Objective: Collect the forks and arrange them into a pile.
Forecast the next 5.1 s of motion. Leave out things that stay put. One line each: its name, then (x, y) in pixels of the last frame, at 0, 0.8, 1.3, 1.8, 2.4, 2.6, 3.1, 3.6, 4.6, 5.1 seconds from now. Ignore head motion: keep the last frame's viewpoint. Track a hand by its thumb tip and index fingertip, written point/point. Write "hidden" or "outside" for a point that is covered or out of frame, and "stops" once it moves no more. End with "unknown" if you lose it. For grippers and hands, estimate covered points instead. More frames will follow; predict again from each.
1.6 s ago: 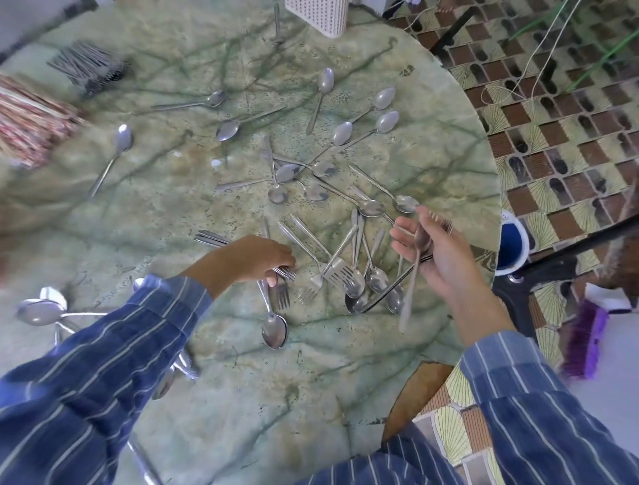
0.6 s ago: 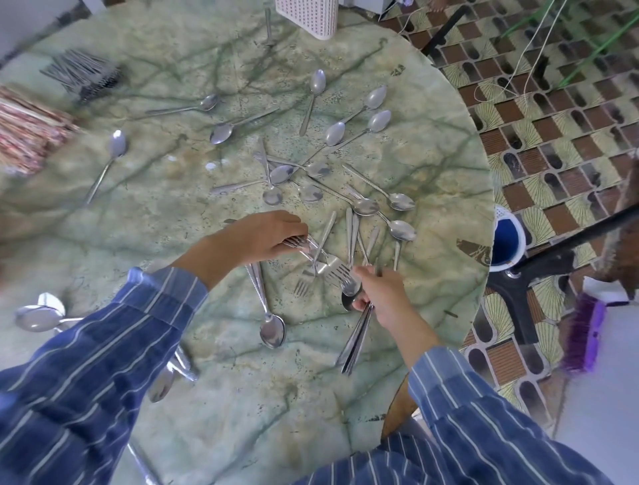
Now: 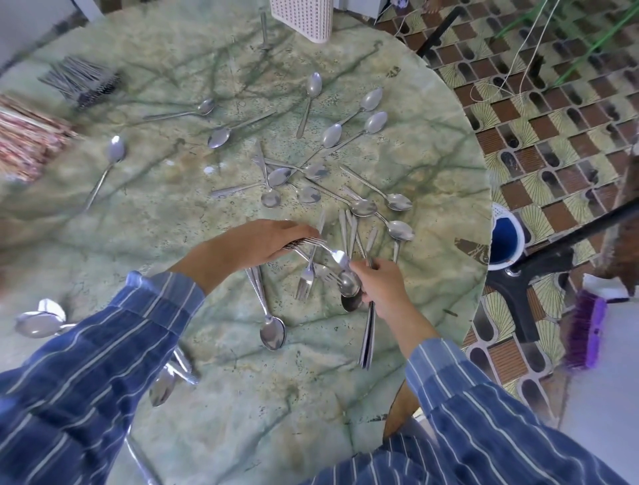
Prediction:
bunch of metal forks: (285, 240) (285, 262) (294, 248) (266, 234) (237, 420) (190, 479) outside outside outside outside
bunch of metal forks: (368, 320) (401, 289) (357, 331) (363, 304) (349, 352) (293, 383) (60, 474) outside outside outside
left hand: (293, 246)/(319, 232) (295, 265)/(312, 262) (309, 252)/(309, 238) (275, 209)/(283, 189) (207, 333)/(202, 308) (153, 393)/(142, 367) outside outside outside outside
right hand: (352, 266)/(359, 272) (421, 234)/(410, 250) (329, 274)/(344, 287) (341, 267)/(351, 277) (335, 281)/(326, 304) (271, 322)/(254, 304) (19, 393)/(1, 408) outside outside outside

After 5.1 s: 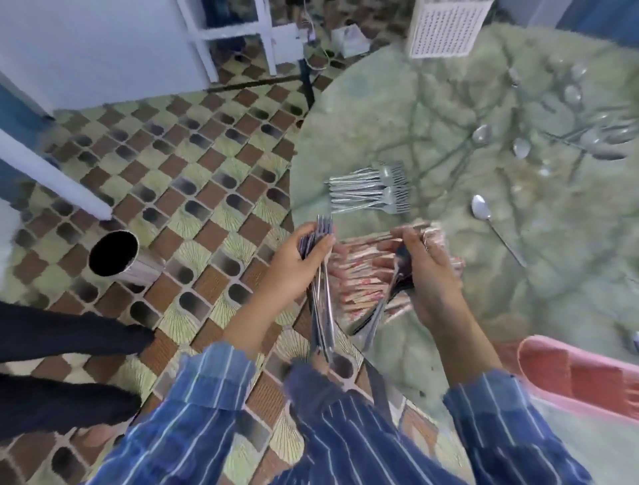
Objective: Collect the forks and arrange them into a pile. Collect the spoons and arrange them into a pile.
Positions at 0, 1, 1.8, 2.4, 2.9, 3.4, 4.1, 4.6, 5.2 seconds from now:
bunch of metal forks: (321, 285) (343, 154) (363, 171) stops
bunch of metal forks: (389, 295) (363, 196) (367, 209) (365, 220) (367, 211) (359, 213) stops
metal spoon: (496, 229) (496, 229) (496, 229) (496, 229) (496, 229) (496, 229) (481, 225) (521, 153) hidden
metal spoon: (467, 145) (467, 145) (467, 145) (467, 145) (467, 145) (467, 145) (467, 145) (458, 101) hidden
left hand: (336, 234)/(331, 228) (377, 144)/(368, 146) (381, 155)/(401, 152) (351, 152)/(365, 145) (357, 167)/(376, 153) (409, 148)/(411, 145) (493, 135)/(485, 123) (489, 84)/(488, 81) (452, 77)/(462, 70)
right hand: (405, 229)/(391, 233) (395, 147)/(389, 157) (404, 168)/(411, 173) (367, 189)/(373, 196) (380, 185)/(380, 190) (461, 194)/(465, 195) (479, 201)/(484, 202) (516, 134)/(527, 140) (520, 140)/(522, 149)

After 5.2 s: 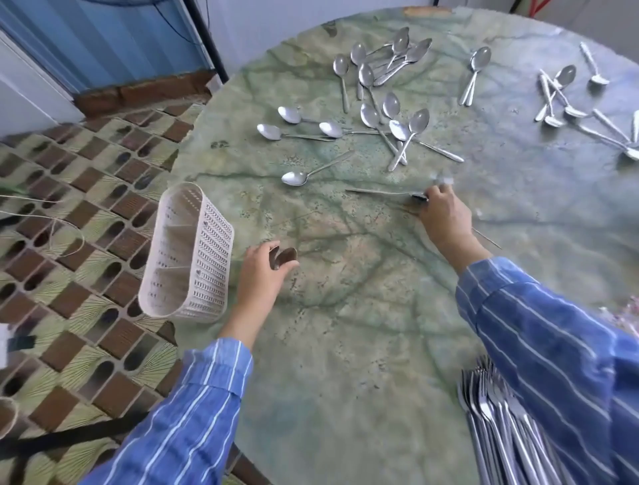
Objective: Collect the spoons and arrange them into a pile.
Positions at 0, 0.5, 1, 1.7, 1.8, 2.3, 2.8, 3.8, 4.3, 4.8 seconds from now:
metal spoon: (389, 193) (437, 232) hidden hidden hidden hidden hidden hidden hidden hidden
metal spoon: (313, 171) (313, 171) (313, 171) (313, 171) (313, 171) (330, 188) hidden hidden hidden hidden
metal spoon: (292, 135) (292, 135) (292, 135) (292, 135) (292, 135) (292, 135) (292, 135) (264, 87) hidden hidden
metal spoon: (309, 121) (309, 121) (309, 121) (309, 121) (309, 121) (309, 121) (309, 121) (309, 121) (313, 118) (314, 69)
metal spoon: (349, 131) (349, 131) (349, 131) (349, 131) (349, 131) (349, 131) (349, 131) (335, 153) (329, 134) hidden
bunch of metal spoons: (280, 260) (295, 269) (308, 261) (118, 148) (122, 135) (210, 140) (248, 153) (261, 63) (270, 104) (281, 64)
bunch of metal spoons: hidden (460, 234) (406, 258) (281, 183) (290, 180) (319, 179) (285, 173) (329, 142) (316, 127) (324, 139)
left hand: (298, 263)/(278, 245) (321, 255)/(305, 256) (305, 198)/(315, 204) (129, 77)/(146, 92) (140, 74)/(148, 87) (234, 101)/(234, 112) (271, 125)/(265, 130) (288, 34)/(288, 34) (288, 112)/(278, 102) (298, 41)/(309, 40)
right hand: (427, 202)/(432, 200) (468, 194)/(466, 204) (437, 223)/(428, 206) (265, 175)/(268, 166) (274, 172)/(276, 160) (284, 170)/(295, 168) (302, 150)/(305, 135) (324, 128)/(335, 126) (348, 109)/(360, 96) (357, 114)/(360, 109)

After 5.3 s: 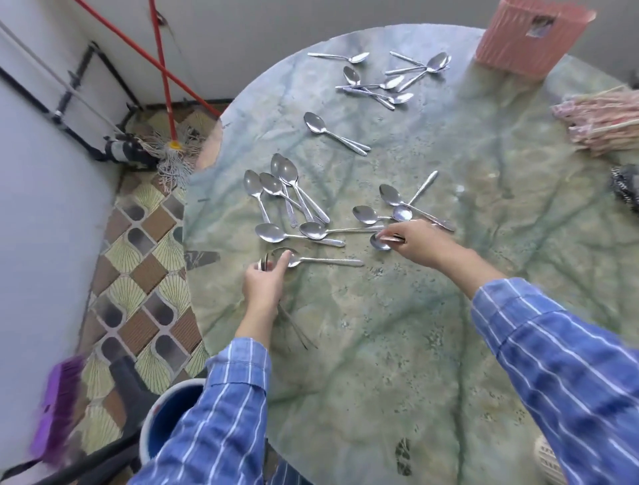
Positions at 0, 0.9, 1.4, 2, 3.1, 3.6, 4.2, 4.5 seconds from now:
metal spoon: (319, 260) (263, 257) hidden hidden hidden hidden hidden hidden
metal spoon: (394, 240) (357, 263) (309, 209) hidden hidden hidden hidden hidden
metal spoon: (298, 237) (298, 237) (298, 237) (278, 242) hidden hidden hidden hidden
metal spoon: (284, 195) (284, 195) (284, 195) (284, 195) (284, 195) (284, 195) (271, 211) (300, 233)
bunch of metal spoons: (282, 300) (256, 257) (254, 258) (253, 253) (245, 243) (248, 225) (257, 226) (289, 231)
bunch of metal spoons: (404, 240) (384, 217) (324, 230) (330, 238) (342, 238) (334, 225) (366, 217) (420, 220)
left hand: (291, 249)/(276, 268) (234, 218)/(239, 220) (269, 224)/(259, 229) (247, 215)/(247, 219) (246, 188)/(244, 195) (269, 177)/(258, 185) (252, 186)/(250, 183) (282, 190)/(288, 183)
right hand: (385, 242)/(379, 241) (369, 212)/(369, 214) (340, 191)/(333, 189) (322, 214)/(326, 206) (334, 193)/(328, 192) (306, 232)/(308, 215) (351, 215)/(355, 209) (413, 200)/(404, 199)

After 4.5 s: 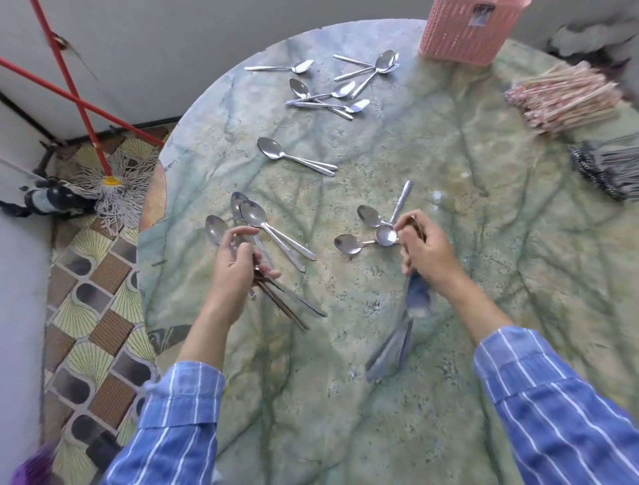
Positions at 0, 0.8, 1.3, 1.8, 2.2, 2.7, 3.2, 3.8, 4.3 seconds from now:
bunch of metal spoons: (272, 290) (409, 333) (421, 359) (418, 374) (407, 385) (410, 387) (395, 383) (357, 363) (332, 296)
bunch of metal spoons: (414, 250) (501, 333) (509, 426) outside outside outside (496, 432) (451, 354) (438, 242)
metal spoon: hidden (427, 382) (427, 382) (427, 382) (427, 382) (418, 364) hidden hidden hidden
left hand: (254, 244)/(260, 235) (441, 315)/(408, 298) (452, 341)/(426, 321) (446, 335)/(444, 326) (473, 373)/(452, 351) (463, 369)/(451, 353) (421, 335)/(433, 324) (359, 289)/(353, 300) (347, 241)/(330, 242)
right hand: (402, 228)/(394, 230) (494, 268)/(480, 272) (479, 367)/(488, 370) (539, 425)/(529, 425) outside outside (557, 400)/(563, 386) (459, 281)/(473, 295) (387, 212)/(384, 197)

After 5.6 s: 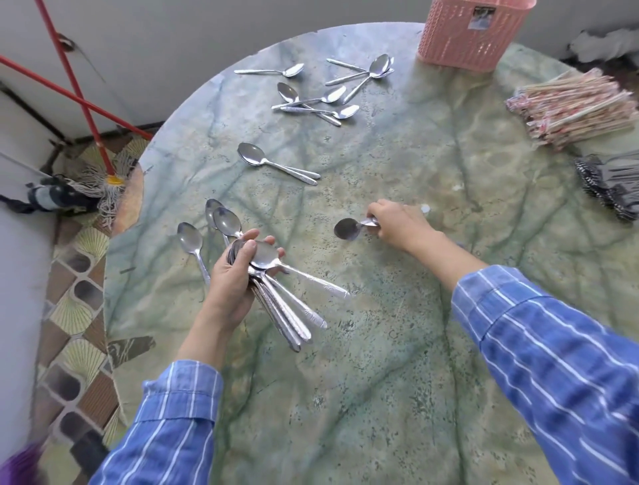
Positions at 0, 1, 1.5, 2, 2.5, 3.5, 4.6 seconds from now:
metal spoon: (198, 255) (198, 255) (198, 255) (198, 255) (198, 255) (198, 255) (198, 300)
bunch of metal spoons: (230, 228) (230, 228) (230, 228) (230, 228) (230, 228) (237, 240) (274, 274)
bunch of metal spoons: (270, 295) (287, 338) (300, 349) (276, 332) (222, 315) (165, 266) (186, 297)
bunch of metal spoons: (384, 222) (328, 347) (317, 337) hidden hidden hidden hidden
left hand: (255, 242)/(261, 234) (285, 274)/(284, 277) (292, 272)/(297, 278) (260, 273)/(266, 266) (216, 277)/(217, 254) (175, 218)/(166, 215) (190, 250)/(189, 243)
right hand: (376, 224)/(371, 217) (324, 310)/(305, 290) (293, 303)/(302, 291) (273, 355)/(274, 297) (225, 327)/(218, 288) (242, 231)/(247, 231) (267, 262)/(262, 265)

